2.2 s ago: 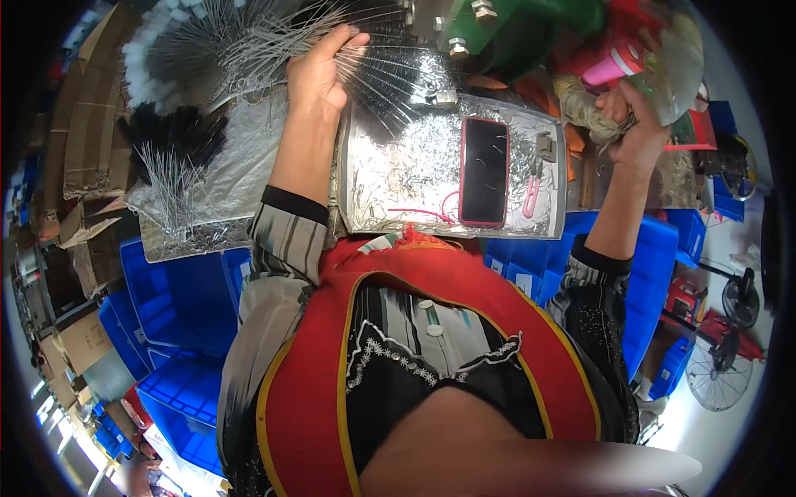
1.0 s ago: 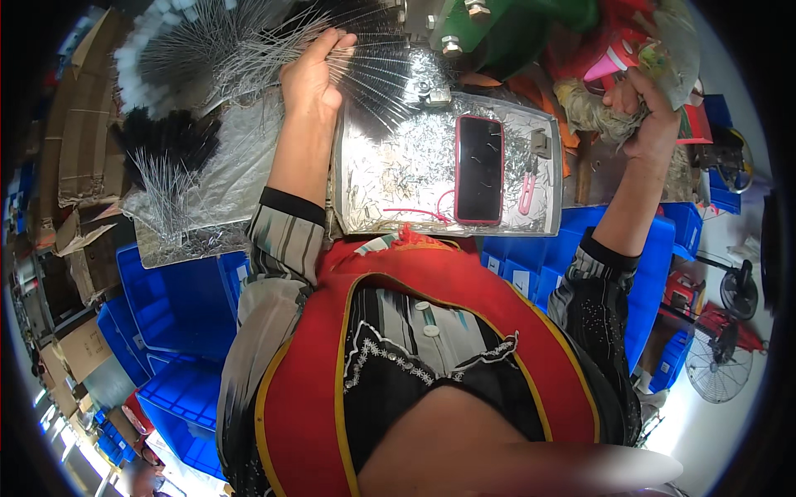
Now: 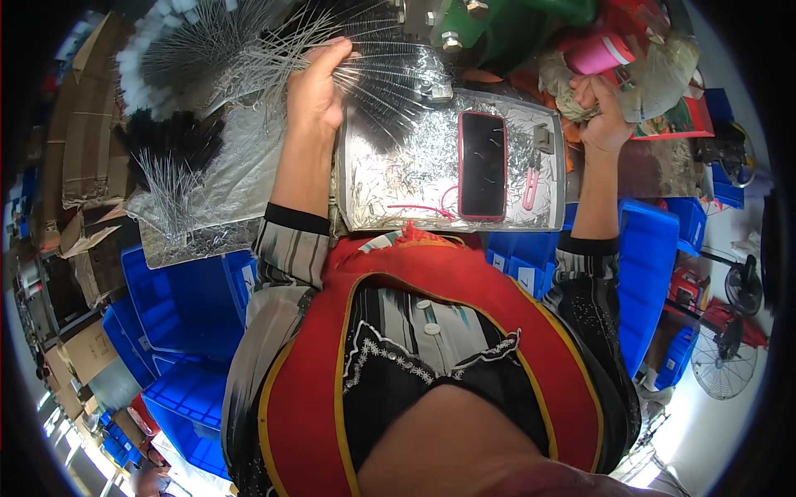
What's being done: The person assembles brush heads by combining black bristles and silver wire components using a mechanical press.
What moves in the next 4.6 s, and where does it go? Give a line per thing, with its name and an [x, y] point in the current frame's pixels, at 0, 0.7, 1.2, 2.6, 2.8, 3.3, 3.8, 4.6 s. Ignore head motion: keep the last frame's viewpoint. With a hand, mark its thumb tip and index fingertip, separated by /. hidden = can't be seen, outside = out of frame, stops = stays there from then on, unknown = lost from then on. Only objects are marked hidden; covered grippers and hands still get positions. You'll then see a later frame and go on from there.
cloth-wrapped press handle with pink spool: [595, 91] [619, 100] [616, 95] [617, 97] [594, 89] [613, 96] [595, 91] [622, 97]
left hand: [348, 45]/[346, 42] [343, 45]/[341, 44] [331, 44]/[332, 44] [330, 37]/[330, 37] [343, 36]/[341, 34] [351, 39]/[348, 35] [356, 37]/[352, 32] [333, 34]/[329, 29]
right hand: [599, 84]/[593, 94] [633, 68]/[630, 81] [629, 73]/[624, 85] [633, 71]/[632, 84] [605, 83]/[602, 96] [627, 74]/[624, 91] [605, 81]/[601, 97] [639, 66]/[639, 88]

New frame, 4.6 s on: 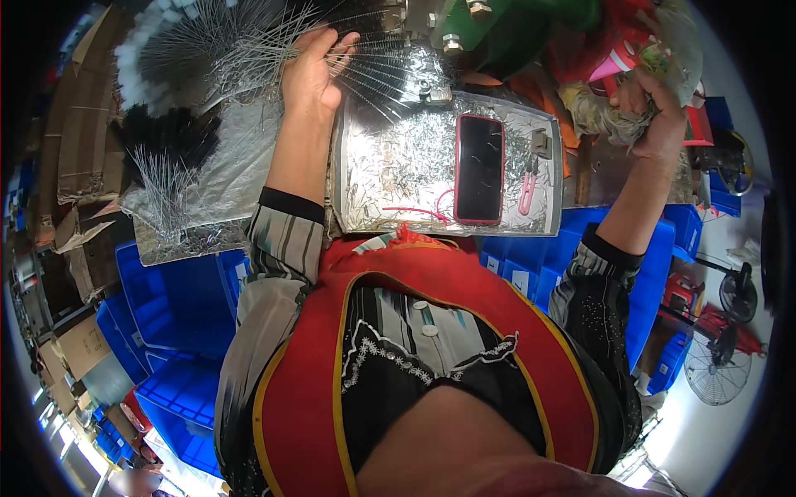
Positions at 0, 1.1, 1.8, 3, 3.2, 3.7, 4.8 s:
cloth-wrapped press handle with pink spool: [623, 103] [621, 100] [618, 102] [615, 98] [598, 98] [613, 100] [613, 99]
left hand: [332, 32]/[328, 27] [345, 44]/[331, 31] [351, 37]/[333, 25] [343, 35]/[325, 27] [358, 38]/[344, 28] [346, 36]/[331, 26] [350, 30]/[329, 21]
right hand: [641, 72]/[641, 94] [639, 72]/[638, 89] [636, 76]/[635, 96] [631, 71]/[629, 86] [608, 84]/[606, 101] [626, 77]/[629, 101] [627, 78]/[628, 93]

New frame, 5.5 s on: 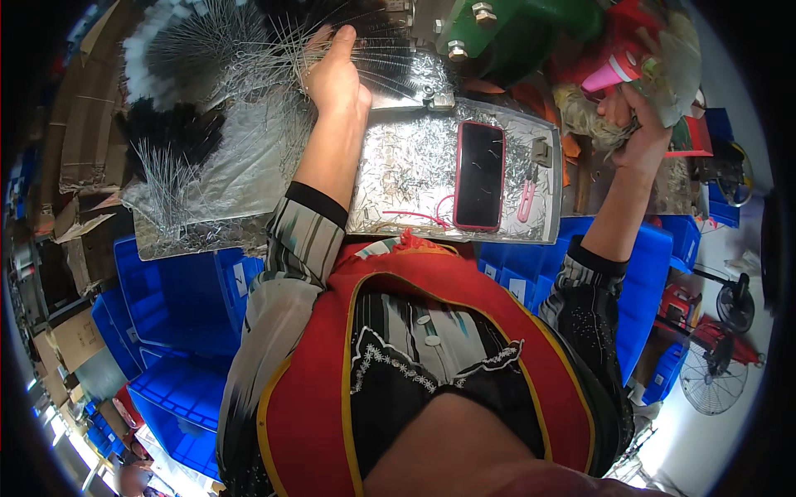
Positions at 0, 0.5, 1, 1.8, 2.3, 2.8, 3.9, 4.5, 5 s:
cloth-wrapped press handle with pink spool: [613, 108] [618, 108] [601, 106] [617, 111] [595, 105] [618, 107] [596, 104] [620, 108] [612, 107]
left hand: [356, 28]/[335, 24] [356, 24]/[336, 20] [367, 30]/[361, 25] [353, 43]/[339, 32] [354, 44]/[343, 35] [354, 42]/[341, 36] [354, 34]/[347, 37] [352, 29]/[347, 35] [368, 34]/[364, 37]
right hand: [627, 88]/[627, 100] [637, 83]/[632, 88] [616, 92]/[612, 116] [633, 83]/[631, 93] [606, 92]/[600, 106] [634, 82]/[635, 98] [605, 92]/[599, 101] [633, 82]/[627, 96] [627, 83]/[630, 111]

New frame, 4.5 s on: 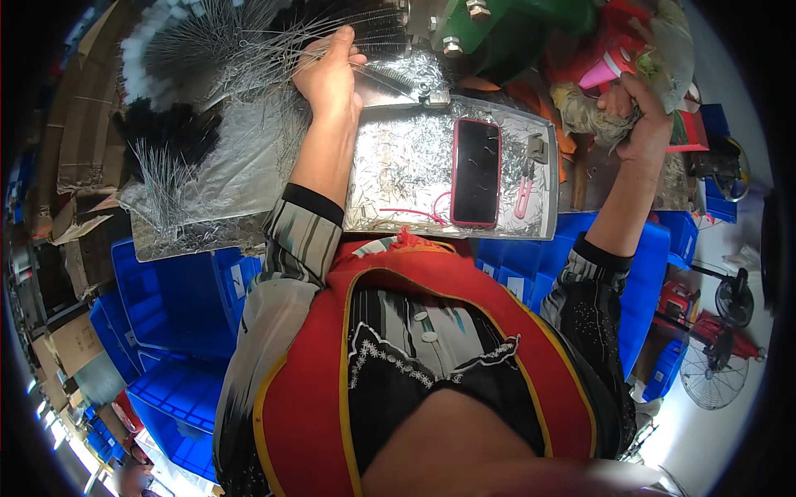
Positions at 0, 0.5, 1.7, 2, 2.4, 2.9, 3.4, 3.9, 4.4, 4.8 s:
bunch of black wire-stem brushes: [332, 46] [332, 41] [330, 45] [332, 45] [330, 42] [330, 42] [321, 38] [326, 37] [323, 38] [298, 45]
cloth-wrapped press handle with pink spool: [616, 104] [608, 104] [610, 103] [607, 102] [592, 101] [607, 104] [591, 100] [609, 104] [610, 102] [581, 98]
left hand: [350, 28]/[344, 34] [365, 32]/[361, 36] [346, 34]/[343, 33] [351, 33]/[348, 32] [352, 30]/[349, 30] [338, 29]/[336, 30] [341, 25]/[339, 28] [337, 25]/[337, 30] [341, 25]/[340, 28] [315, 45]/[316, 47]
right hand: [629, 78]/[623, 92] [622, 80]/[626, 107] [623, 82]/[623, 94] [624, 83]/[622, 103] [605, 92]/[600, 107] [625, 82]/[623, 95] [606, 90]/[602, 105] [625, 82]/[623, 101] [626, 80]/[623, 100] [589, 93]/[586, 107]

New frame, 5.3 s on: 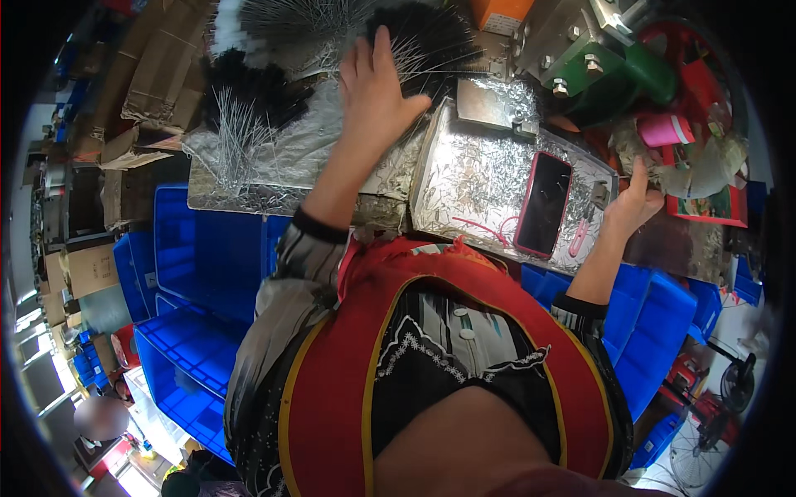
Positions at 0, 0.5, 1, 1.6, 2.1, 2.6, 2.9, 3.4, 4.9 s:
bunch of black wire-stem brushes: [386, 45] [369, 33] [320, 44] [278, 36] [175, 105] [237, 99] [234, 95] hidden hidden
cloth-wrapped press handle with pink spool: [643, 162] [649, 163] [649, 163] [649, 163] [649, 163] [649, 163] [649, 163] [649, 163] [678, 174]
few black wire-stem brushes: hidden hidden hidden hidden hidden hidden [402, 73] [399, 124] [447, 56]
left hand: [421, 92]/[381, 29] [361, 76]/[349, 62] [344, 89]/[342, 77] [318, 82]/[308, 69] [195, 137]/[186, 139] [254, 127]/[215, 118] [248, 127]/[197, 114] [393, 121]/[411, 90] [451, 48]/[457, 48]
right hand: [640, 158]/[649, 154] [540, 165]/[551, 153] [377, 99]/[384, 88] [375, 110]/[381, 109] [388, 86]/[400, 85] [386, 85]/[394, 89] [386, 99]/[395, 105] [389, 156]/[397, 165] [697, 147]/[695, 162]

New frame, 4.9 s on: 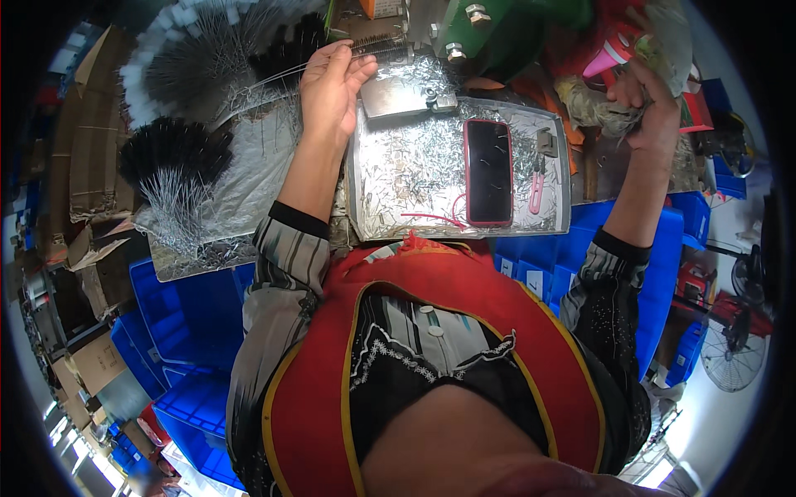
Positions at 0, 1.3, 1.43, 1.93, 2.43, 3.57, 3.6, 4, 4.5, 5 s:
cloth-wrapped press handle with pink spool: [619, 98] [611, 96] [615, 97] [582, 90] [587, 95] [587, 95] [586, 93] [593, 96] [588, 93] [598, 81]
few black wire-stem brushes: [342, 57] [346, 58] [348, 59] [333, 65] [201, 144] hidden hidden hidden hidden hidden
thick stack of black wire-stem brushes: [175, 173] [175, 173] [175, 173] [175, 173] [175, 173] [169, 176] [170, 176] [183, 173] [192, 165] [179, 169]
left hand: [343, 49]/[349, 45] [361, 53]/[361, 49] [362, 54]/[362, 50] [354, 54]/[357, 51] [203, 140]/[205, 123] [194, 185]/[129, 194] [196, 188]/[131, 196] [205, 209]/[154, 199] [214, 198]/[155, 188] [194, 209]/[167, 202]
right hand: [634, 63]/[637, 79] [623, 70]/[630, 98] [626, 70]/[633, 96] [591, 82]/[585, 86] [599, 86]/[595, 98] [598, 86]/[595, 97] [597, 85]/[595, 96] [599, 83]/[596, 92] [603, 79]/[598, 81] [610, 73]/[602, 73]

